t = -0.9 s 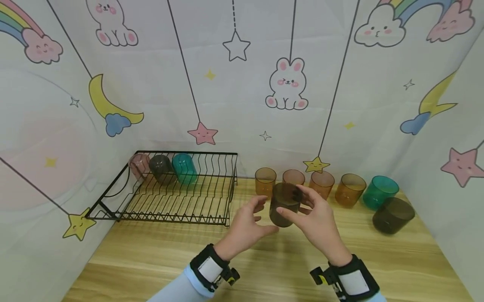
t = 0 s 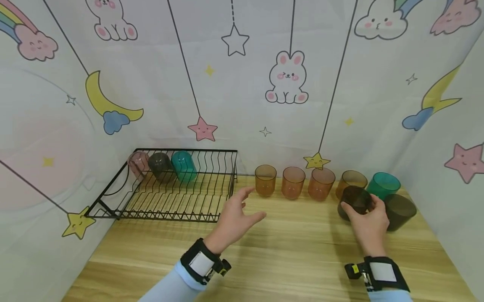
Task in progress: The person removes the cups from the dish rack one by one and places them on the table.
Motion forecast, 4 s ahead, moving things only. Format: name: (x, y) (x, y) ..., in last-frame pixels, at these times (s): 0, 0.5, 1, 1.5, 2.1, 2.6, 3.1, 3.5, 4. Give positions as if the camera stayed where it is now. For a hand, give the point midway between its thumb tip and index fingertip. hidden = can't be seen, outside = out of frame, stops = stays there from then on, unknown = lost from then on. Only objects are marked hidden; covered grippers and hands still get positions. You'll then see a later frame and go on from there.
teal translucent cup: (184, 166) (184, 166) (184, 166) (184, 166) (184, 166) (187, 170) (187, 170) stops
left hand: (256, 199) (252, 196) (224, 169) (192, 144) (194, 154) (193, 159) (189, 163) (187, 167) (186, 165)
right hand: (353, 196) (354, 197) (358, 192) (316, 186) (270, 215) (269, 218) (269, 219) (270, 218) (273, 213)

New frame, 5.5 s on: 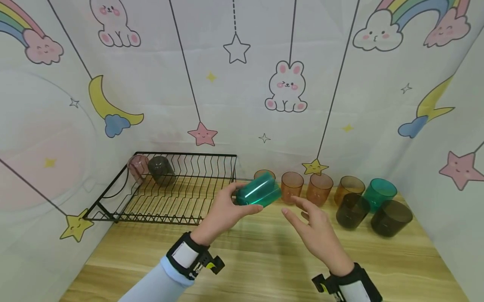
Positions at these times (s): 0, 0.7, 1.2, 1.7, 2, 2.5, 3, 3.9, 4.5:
teal translucent cup: (259, 191) (266, 199) (268, 203) (269, 205) (270, 205) (270, 208) (277, 206) (323, 209) (325, 208)
left hand: (252, 194) (259, 200) (262, 207) (265, 209) (267, 211) (269, 213) (267, 214) (259, 213) (258, 213)
right hand: (282, 201) (281, 201) (279, 200) (273, 198) (269, 196) (269, 199) (275, 198) (319, 202) (323, 201)

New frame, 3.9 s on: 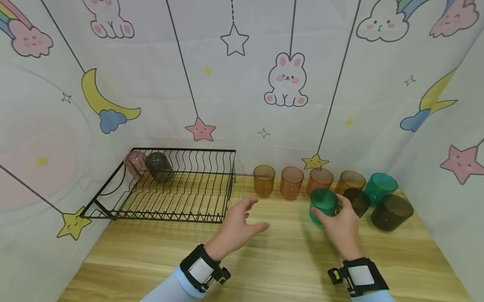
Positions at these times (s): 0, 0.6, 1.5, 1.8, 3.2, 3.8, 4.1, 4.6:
dark gray translucent cup: (159, 166) (159, 166) (159, 166) hidden (165, 169) (164, 173) (176, 164) (206, 160)
left hand: (259, 210) (258, 210) (196, 158) (175, 159) (165, 163) (161, 165) (169, 163) (197, 163)
right hand: (320, 198) (323, 197) (300, 201) (285, 213) (277, 221) (281, 214) (284, 208) (288, 206)

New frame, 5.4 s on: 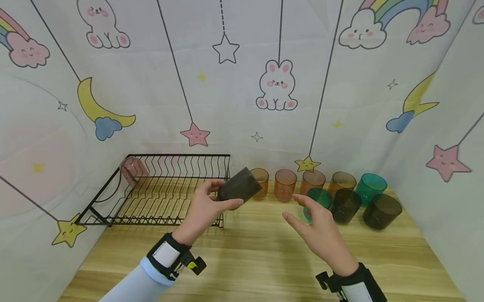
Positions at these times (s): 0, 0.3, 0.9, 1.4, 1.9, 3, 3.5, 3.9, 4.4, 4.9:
dark gray translucent cup: (240, 187) (247, 189) (262, 197) (264, 201) (266, 204) (277, 206) (288, 203) (289, 202) stops
left hand: (229, 191) (241, 195) (255, 202) (258, 207) (260, 209) (257, 218) (256, 218) (239, 200) (181, 158) (149, 156)
right hand: (282, 202) (279, 201) (271, 198) (270, 197) (267, 198) (274, 201) (284, 197) (285, 196) (286, 194) (267, 221)

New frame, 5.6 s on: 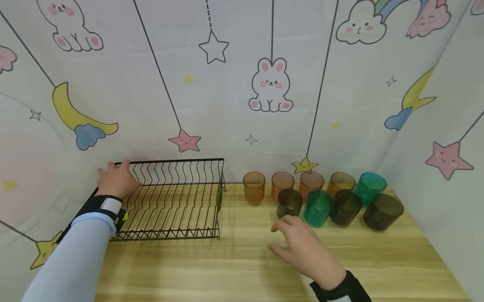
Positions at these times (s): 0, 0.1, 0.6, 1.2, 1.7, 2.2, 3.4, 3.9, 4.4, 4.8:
pink translucent cup: (129, 178) (129, 178) (128, 179) (126, 182) (138, 180) (180, 163) (255, 204) (254, 208) (256, 209) (259, 211)
left hand: (133, 172) (133, 174) (132, 179) (130, 181) (135, 172) (175, 161) (241, 207) (246, 210) (248, 214) (252, 217)
right hand: (265, 237) (265, 238) (265, 238) (265, 238) (268, 233) (271, 224) (270, 210) (268, 209) (268, 207) (265, 206)

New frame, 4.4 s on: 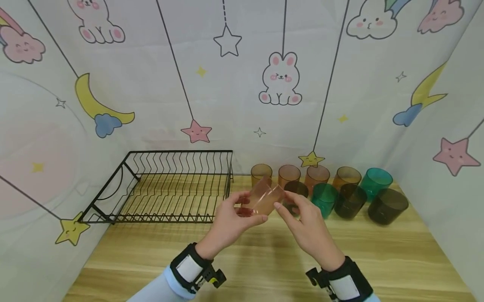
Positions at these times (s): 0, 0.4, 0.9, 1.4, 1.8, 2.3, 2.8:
left hand: (255, 203) (258, 206) (262, 209) (263, 213) (261, 212) (235, 192) (223, 194)
right hand: (274, 197) (272, 196) (268, 196) (265, 198) (263, 199) (261, 193) (256, 193)

